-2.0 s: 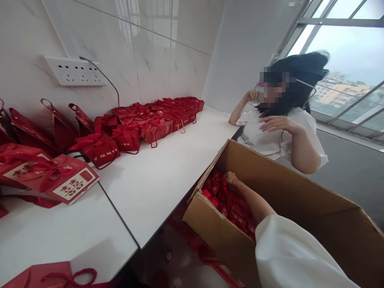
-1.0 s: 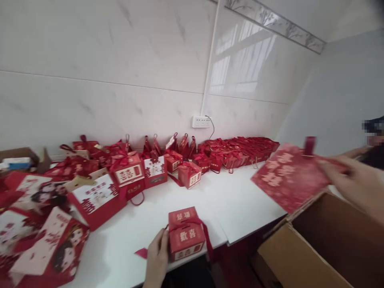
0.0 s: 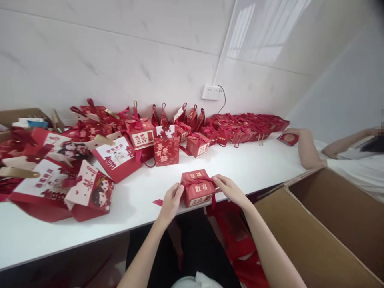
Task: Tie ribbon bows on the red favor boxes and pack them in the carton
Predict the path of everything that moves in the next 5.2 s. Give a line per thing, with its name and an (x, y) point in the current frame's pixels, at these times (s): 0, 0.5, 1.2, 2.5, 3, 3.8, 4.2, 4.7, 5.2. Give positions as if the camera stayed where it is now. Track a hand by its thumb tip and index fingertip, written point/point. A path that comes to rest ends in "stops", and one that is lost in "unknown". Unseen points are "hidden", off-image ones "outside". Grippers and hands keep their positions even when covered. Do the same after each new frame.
red favor box with gold characters and ribbon: (197, 188) (191, 194) (192, 203) (190, 191) stops
left hand: (183, 185)/(180, 195) (189, 179)/(182, 189) (185, 183)/(179, 191) (195, 153)/(203, 142) (183, 147)/(189, 143) (178, 191)/(182, 188) (186, 186)/(187, 187) (184, 185)/(187, 188) (184, 183)/(187, 186)
right hand: (213, 178)/(211, 184) (211, 177)/(213, 184) (211, 179)/(215, 187) (209, 152)/(212, 144) (226, 158)/(219, 156) (192, 186)/(192, 189) (192, 185)/(192, 186) (194, 184)/(194, 186) (195, 184)/(194, 186)

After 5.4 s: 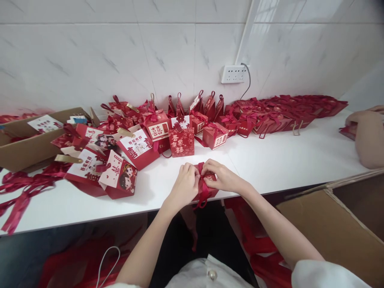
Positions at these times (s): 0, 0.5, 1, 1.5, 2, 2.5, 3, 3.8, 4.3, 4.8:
red favor box with gold characters and ribbon: (204, 183) (204, 183) (207, 184) (206, 187) (206, 193) stops
left hand: (196, 175)/(199, 178) (195, 176)/(199, 179) (203, 176)/(205, 176) (201, 151)/(205, 157) (206, 145)/(211, 129) (210, 128)/(209, 138) (214, 142)/(213, 150) (200, 135)/(205, 147) (200, 145)/(205, 153) (202, 144)/(212, 146)
right hand: (207, 178)/(203, 178) (213, 183)/(213, 185) (245, 147)/(240, 156) (243, 144)/(236, 146) (217, 134)/(214, 141) (214, 135)/(212, 139) (205, 138)/(212, 136) (203, 152)/(209, 139) (206, 150)/(210, 151) (213, 143)/(213, 146)

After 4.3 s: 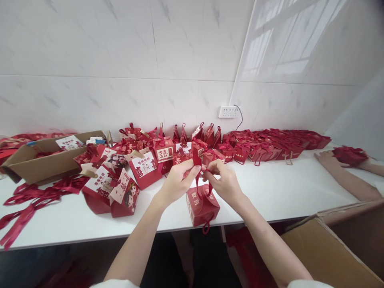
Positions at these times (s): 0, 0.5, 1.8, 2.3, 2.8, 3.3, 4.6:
left hand: (200, 167)/(203, 174) (201, 166)/(209, 169) (193, 201)/(192, 208) (189, 198)/(185, 210) (186, 202)/(180, 211) (186, 202)/(181, 211) (200, 189)/(199, 197)
right hand: (204, 172)/(208, 173) (210, 166)/(210, 168) (215, 187)/(216, 198) (217, 193)/(222, 200) (218, 193)/(225, 199) (219, 195)/(225, 202) (202, 194)/(199, 193)

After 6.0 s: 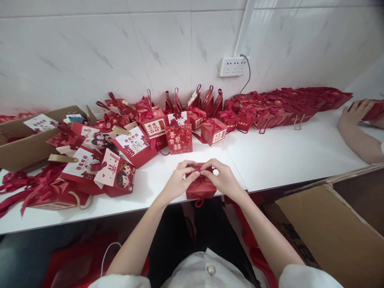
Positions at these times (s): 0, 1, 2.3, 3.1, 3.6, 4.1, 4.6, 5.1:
left hand: (199, 172)/(202, 177) (195, 174)/(199, 177) (187, 179)/(186, 187) (184, 179)/(181, 185) (199, 179)/(200, 180) (198, 180)/(201, 179) (197, 180)/(200, 180) (183, 182)/(180, 175)
right hand: (202, 170)/(201, 172) (204, 178)/(204, 181) (205, 180)/(209, 186) (216, 177)/(215, 182) (209, 166)/(212, 166) (194, 158)/(190, 150) (183, 163)/(186, 164) (209, 175)/(210, 167)

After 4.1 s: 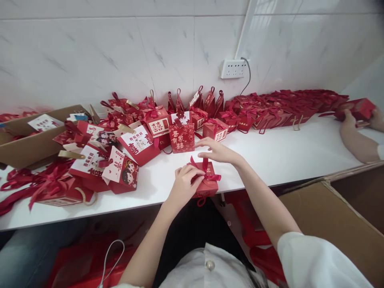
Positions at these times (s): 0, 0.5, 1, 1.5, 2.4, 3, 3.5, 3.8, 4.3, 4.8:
red favor box with gold characters and ribbon: (204, 180) (203, 179) (201, 179) (201, 178) (202, 177) (199, 176) (194, 177) (193, 184) (195, 184) (201, 186)
left hand: (202, 176)/(204, 176) (201, 177)/(203, 177) (188, 178)/(184, 172) (189, 177)/(186, 183) (189, 176)/(185, 184) (186, 173)/(179, 161) (183, 174)/(179, 172) (181, 172)/(179, 178) (193, 179)/(188, 175) (196, 183)/(196, 177)
right hand: (197, 155)/(193, 148) (187, 160)/(189, 162) (212, 171)/(213, 164) (211, 177)/(210, 177) (218, 170)/(216, 178) (223, 172)/(211, 173) (214, 165)/(215, 171) (203, 185)/(209, 192) (207, 171)/(207, 173) (210, 175)/(210, 171)

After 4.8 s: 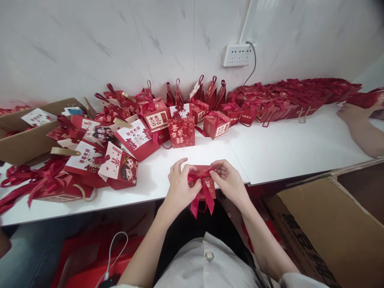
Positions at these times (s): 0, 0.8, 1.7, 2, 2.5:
right hand: (210, 171)/(211, 167) (212, 169)/(206, 167) (204, 170)/(204, 167) (203, 172)/(202, 172) (210, 171)/(207, 168)

